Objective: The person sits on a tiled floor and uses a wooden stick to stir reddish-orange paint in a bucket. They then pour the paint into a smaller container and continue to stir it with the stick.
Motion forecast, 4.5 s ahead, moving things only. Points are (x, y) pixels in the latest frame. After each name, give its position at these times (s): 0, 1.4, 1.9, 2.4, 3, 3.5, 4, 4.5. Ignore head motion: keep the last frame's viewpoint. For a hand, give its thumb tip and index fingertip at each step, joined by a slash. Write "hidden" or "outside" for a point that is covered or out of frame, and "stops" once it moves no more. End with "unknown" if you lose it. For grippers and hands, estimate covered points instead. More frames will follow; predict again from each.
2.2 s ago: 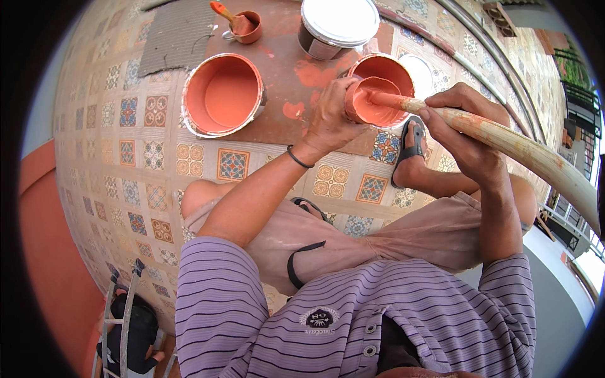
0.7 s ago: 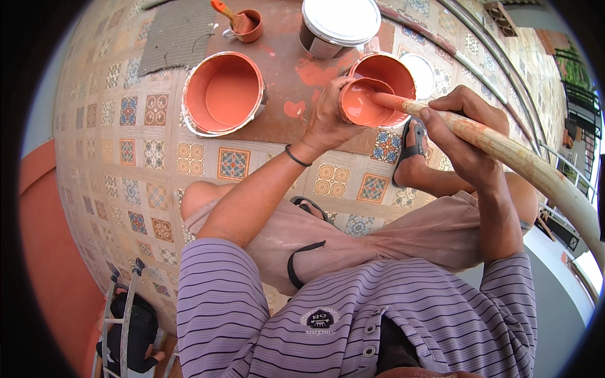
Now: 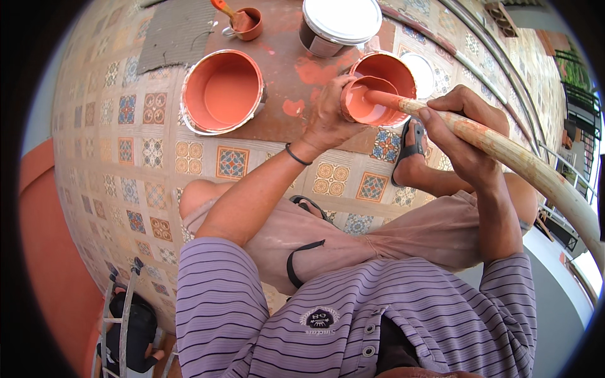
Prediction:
long wooden stirring stick: (463, 126) (463, 118) (464, 117) (467, 106) (465, 104) (468, 115) (470, 115) (467, 108)
right hand: (421, 115)/(427, 106) (419, 109)/(426, 102) (421, 107)/(428, 107) (425, 100)/(433, 99) (432, 100)/(433, 94) (426, 108)/(433, 105) (430, 106)/(435, 104) (469, 99)/(476, 100)

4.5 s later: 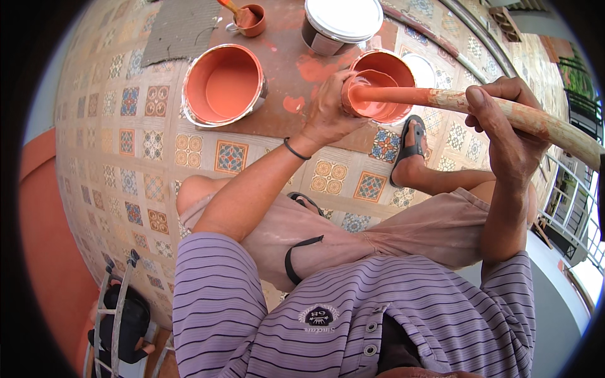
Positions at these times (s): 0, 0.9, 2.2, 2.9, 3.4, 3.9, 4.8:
long wooden stirring stick: (463, 101) (507, 108) (527, 112) (521, 109) (513, 104) (526, 99) (232, 31)
small cut plastic paint container: (370, 94) (369, 94) (371, 94) (371, 93) (370, 95) (358, 78) (355, 90)
left hand: (372, 118)/(357, 74) (370, 117)/(356, 72) (373, 118)/(357, 72) (372, 118)/(357, 72) (371, 117)/(356, 73) (366, 106)/(346, 62) (362, 114)/(336, 72)
right hand: (465, 91)/(472, 94) (556, 104)/(548, 97) (557, 116)/(573, 110) (554, 105)/(561, 103) (538, 84)/(554, 86) (557, 89)/(548, 101) (216, 10)/(226, 10)

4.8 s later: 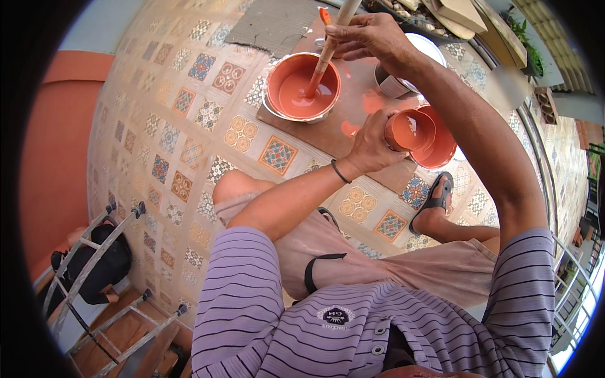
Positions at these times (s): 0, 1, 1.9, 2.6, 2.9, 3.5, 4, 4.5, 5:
long wooden stirring stick: (330, 45) (319, 29) stops
small cut plastic paint container: (409, 131) (365, 137) (387, 106) (380, 99) (362, 111) (349, 144) (357, 133) (361, 119) (401, 152)
white bucket lid with black marking: (463, 131) (463, 131) (460, 120) (434, 130) (438, 121) stops
orange-handled paintbrush: (332, 30) (332, 30) (332, 30) (332, 30) (332, 30) (327, 27) (358, 23) (387, 27) (356, 57)
left hand: (409, 154)/(400, 112) (382, 159)/(376, 120) (401, 139)/(384, 91) (394, 132)/(372, 81) (379, 143)/(353, 92) (366, 165)/(337, 114) (378, 159)/(347, 106) (377, 147)/(348, 99) (401, 172)/(386, 119)
right hand: (331, 23)/(334, 27) (434, 134)/(460, 117) (449, 157)/(454, 99) (408, 172)/(413, 119) (378, 56)/(386, 46) (314, 28)/(325, 28) (354, 12)/(360, 26) (401, 17)/(401, 27) (363, 43)/(366, 54)

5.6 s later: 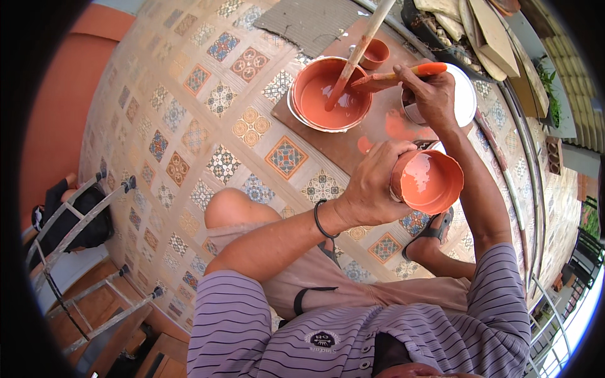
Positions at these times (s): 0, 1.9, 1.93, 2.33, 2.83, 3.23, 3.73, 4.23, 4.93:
small cut plastic paint container: (426, 180) (435, 184) (434, 180) (439, 187) (437, 183) (438, 184) (437, 183) (435, 186) (428, 186)
orange-handled paintbrush: (395, 77) (394, 121) (395, 117) (407, 95) (399, 102) (407, 98) (409, 93) (398, 95) (521, 111)
left hand: (420, 203)/(416, 147) (425, 201)/(418, 147) (425, 200)/(418, 145) (429, 207)/(423, 151) (426, 203)/(423, 148) (426, 201)/(421, 146) (426, 205)/(423, 148) (423, 209)/(428, 151) (424, 209)/(434, 157)
right hand: (394, 67)/(400, 78) (408, 127)/(402, 118) (409, 127)/(403, 118) (417, 90)/(415, 86) (406, 98)/(407, 96) (422, 83)/(424, 90) (424, 71)/(422, 84) (407, 86)/(410, 94) (529, 111)/(524, 101)

